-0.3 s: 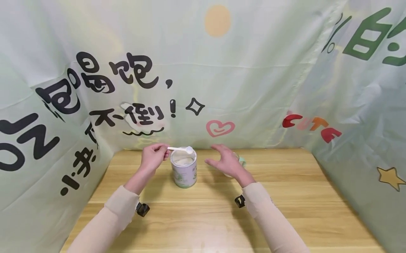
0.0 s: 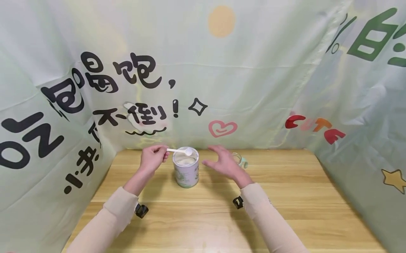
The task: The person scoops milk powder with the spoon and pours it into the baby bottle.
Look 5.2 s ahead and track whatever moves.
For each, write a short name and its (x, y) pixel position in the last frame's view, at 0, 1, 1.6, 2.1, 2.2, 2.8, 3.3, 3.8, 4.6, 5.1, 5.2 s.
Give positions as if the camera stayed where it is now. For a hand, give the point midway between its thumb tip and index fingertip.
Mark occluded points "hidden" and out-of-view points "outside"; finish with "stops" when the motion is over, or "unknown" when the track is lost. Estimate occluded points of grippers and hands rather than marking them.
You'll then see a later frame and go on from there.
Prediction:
white plastic measuring spoon: (180, 151) (181, 156) (181, 156) (184, 159) (184, 159) (185, 159) (183, 158) (183, 158) (180, 157) stops
left hand: (170, 148) (175, 152) (180, 154) (184, 157) (184, 157) (185, 158) (184, 159) (183, 158) (175, 151) stops
right hand: (208, 154) (197, 159) stops

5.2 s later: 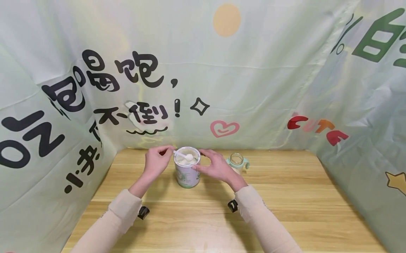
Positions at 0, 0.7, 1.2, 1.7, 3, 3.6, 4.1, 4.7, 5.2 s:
white plastic measuring spoon: (183, 155) (183, 154) (182, 153) (180, 152) (182, 151) (190, 149) (198, 147) (207, 147) (213, 147)
left hand: (176, 148) (176, 148) (176, 148) (172, 147) (173, 148) (181, 146) (188, 143) (197, 143) (204, 142)
right hand: (199, 159) (199, 159) (199, 159) (199, 159) (201, 158) (209, 155) (218, 152) (230, 152) (237, 153)

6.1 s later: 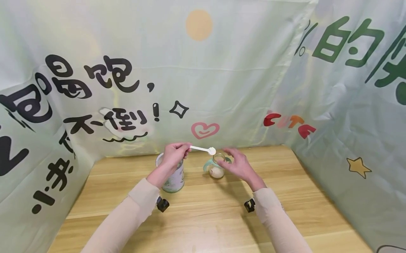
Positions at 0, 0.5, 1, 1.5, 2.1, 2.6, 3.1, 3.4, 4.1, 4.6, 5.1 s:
white plastic measuring spoon: (203, 149) (205, 150) (208, 150) (210, 151) (211, 152) (212, 153) (213, 153) (213, 153) (212, 153) (207, 150) (200, 149)
left hand: (194, 145) (197, 146) (200, 146) (203, 148) (205, 151) (207, 153) (206, 153) (206, 153) (205, 152) (200, 148) (192, 145)

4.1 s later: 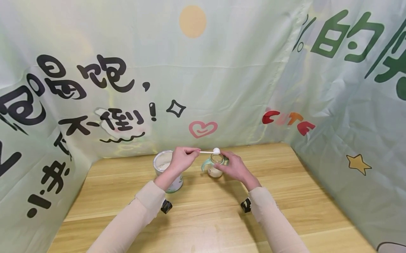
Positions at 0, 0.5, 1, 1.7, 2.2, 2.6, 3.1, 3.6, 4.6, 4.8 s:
white plastic measuring spoon: (210, 152) (205, 149) (198, 148) (187, 147) (175, 149) (168, 151) (161, 153) (158, 155) (161, 162) (162, 162)
left hand: (203, 151) (198, 148) (190, 145) (177, 144) (165, 146) (158, 147) (151, 150) (147, 152) (153, 156) (155, 157)
right hand: (221, 159) (218, 155) (215, 154) (209, 154) (204, 154) (199, 154) (189, 158) (182, 161) (174, 163) (174, 163)

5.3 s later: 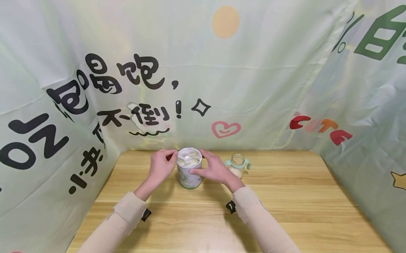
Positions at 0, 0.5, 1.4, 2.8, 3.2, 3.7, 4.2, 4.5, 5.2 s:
left hand: (180, 153) (185, 155) (189, 157) (188, 158) (189, 157) (185, 151) (180, 148) (175, 146) (172, 146)

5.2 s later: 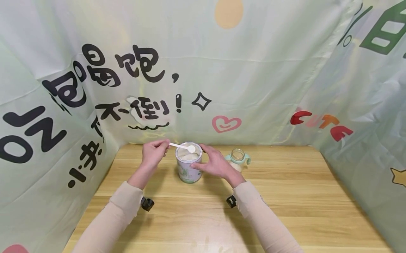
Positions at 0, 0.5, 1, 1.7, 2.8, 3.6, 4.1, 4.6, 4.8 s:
white plastic measuring spoon: (182, 146) (188, 143) (197, 141) (209, 141) (224, 144) (229, 146) (231, 147) stops
left hand: (172, 141) (177, 139) (187, 136) (199, 136) (216, 139) (222, 142) (225, 144) (226, 147) (226, 147)
right hand: (197, 156) (202, 153) (215, 148) (230, 147) (240, 155) stops

